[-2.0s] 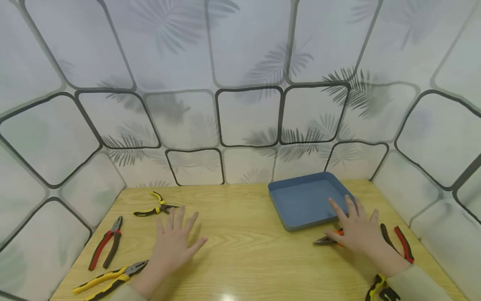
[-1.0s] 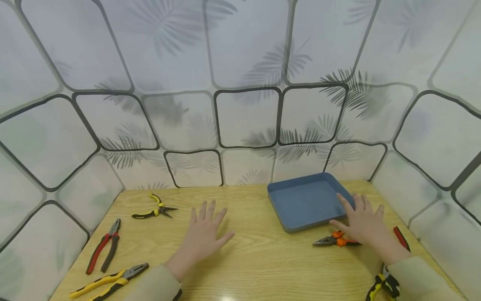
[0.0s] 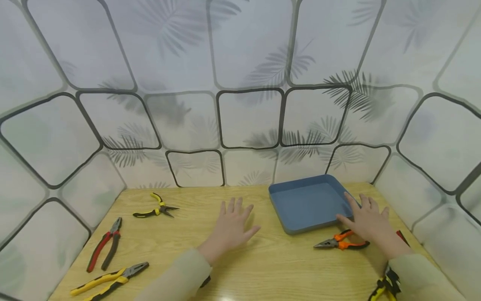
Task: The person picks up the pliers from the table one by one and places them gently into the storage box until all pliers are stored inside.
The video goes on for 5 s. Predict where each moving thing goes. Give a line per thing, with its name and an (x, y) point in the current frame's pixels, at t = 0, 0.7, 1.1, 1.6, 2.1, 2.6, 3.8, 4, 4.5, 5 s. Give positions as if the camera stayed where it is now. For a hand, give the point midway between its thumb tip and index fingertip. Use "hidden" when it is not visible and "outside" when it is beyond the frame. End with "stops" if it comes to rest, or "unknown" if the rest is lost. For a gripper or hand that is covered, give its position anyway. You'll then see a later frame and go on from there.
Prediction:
blue plastic tray: (312, 204) (312, 204) (312, 204) (312, 204) (311, 204) (309, 204) (298, 203) (296, 203) (289, 206) (282, 208)
left hand: (256, 216) (268, 211) (274, 210) (278, 208) (280, 209) (277, 209) (266, 208) (264, 208) (257, 211) (249, 212)
right hand: (339, 204) (342, 197) (343, 197) (346, 198) (346, 199) (343, 199) (331, 200) (330, 200) (325, 203) (318, 206)

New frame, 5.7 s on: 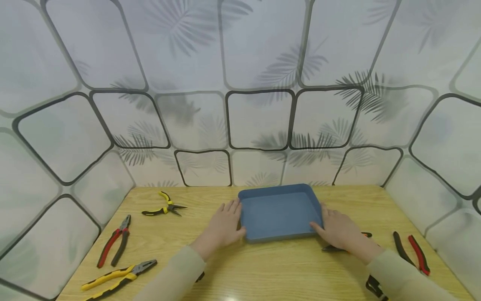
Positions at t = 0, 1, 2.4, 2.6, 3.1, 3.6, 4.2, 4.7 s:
blue plastic tray: (280, 213) (268, 217) (261, 224) stops
left hand: (243, 215) (229, 218) (218, 219) (218, 218) (218, 221) stops
right hand: (316, 214) (303, 222) (296, 234) (296, 235) (296, 234) (298, 235) (301, 237) (309, 243)

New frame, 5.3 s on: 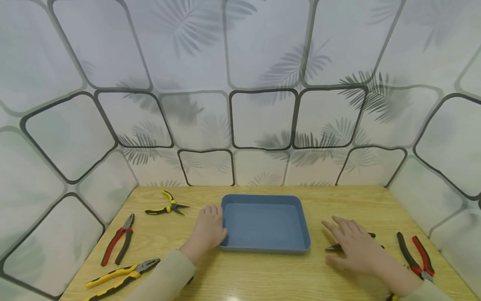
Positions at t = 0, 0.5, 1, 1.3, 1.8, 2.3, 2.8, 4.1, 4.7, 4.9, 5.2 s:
orange-handled needle-nose pliers: (339, 248) (339, 248) (339, 248) (339, 248) (339, 248) (339, 248) (353, 240) (358, 239) (346, 226) (345, 223) (343, 216)
right hand: (322, 239) (329, 239) (336, 239) (340, 241) (345, 241) (347, 243) (349, 245) (349, 245) (339, 234) (336, 230) (334, 224)

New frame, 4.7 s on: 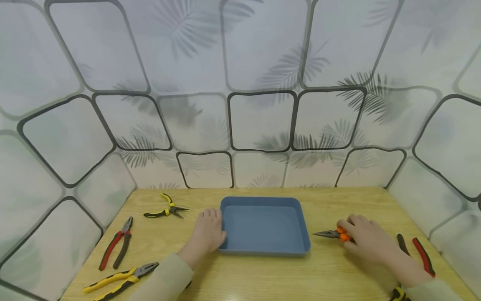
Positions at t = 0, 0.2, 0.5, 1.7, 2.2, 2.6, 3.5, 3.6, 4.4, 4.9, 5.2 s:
orange-handled needle-nose pliers: (342, 234) (341, 230) (338, 226) (316, 220) (308, 219) (302, 220) (287, 219) (285, 219) (277, 217) (274, 217) (273, 217)
right hand: (338, 237) (336, 232) (334, 227) (313, 219) (305, 217) (300, 218) (286, 218) (283, 217) (275, 217) stops

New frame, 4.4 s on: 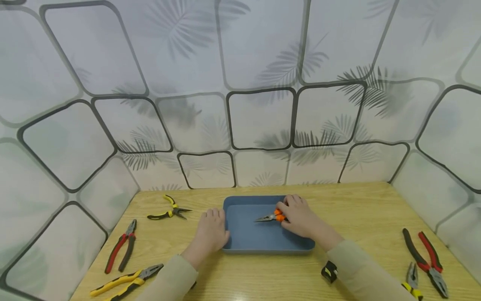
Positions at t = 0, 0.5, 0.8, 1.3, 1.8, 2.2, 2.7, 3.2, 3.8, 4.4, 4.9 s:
right hand: (278, 215) (277, 215) (275, 215) (275, 213) (275, 210) (273, 212) (272, 213) (274, 215) (281, 216) (286, 216) (291, 215)

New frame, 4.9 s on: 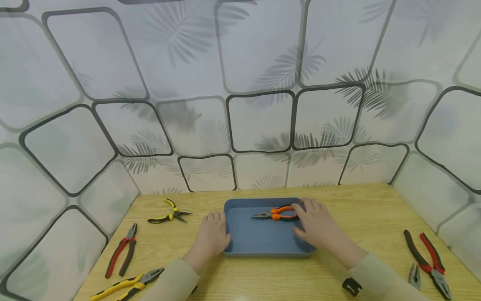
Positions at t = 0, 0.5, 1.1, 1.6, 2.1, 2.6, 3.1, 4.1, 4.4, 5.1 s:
right hand: (292, 217) (299, 217) (310, 213) (319, 213) (330, 214) (339, 216) (350, 218) (377, 227) (382, 227) (396, 230)

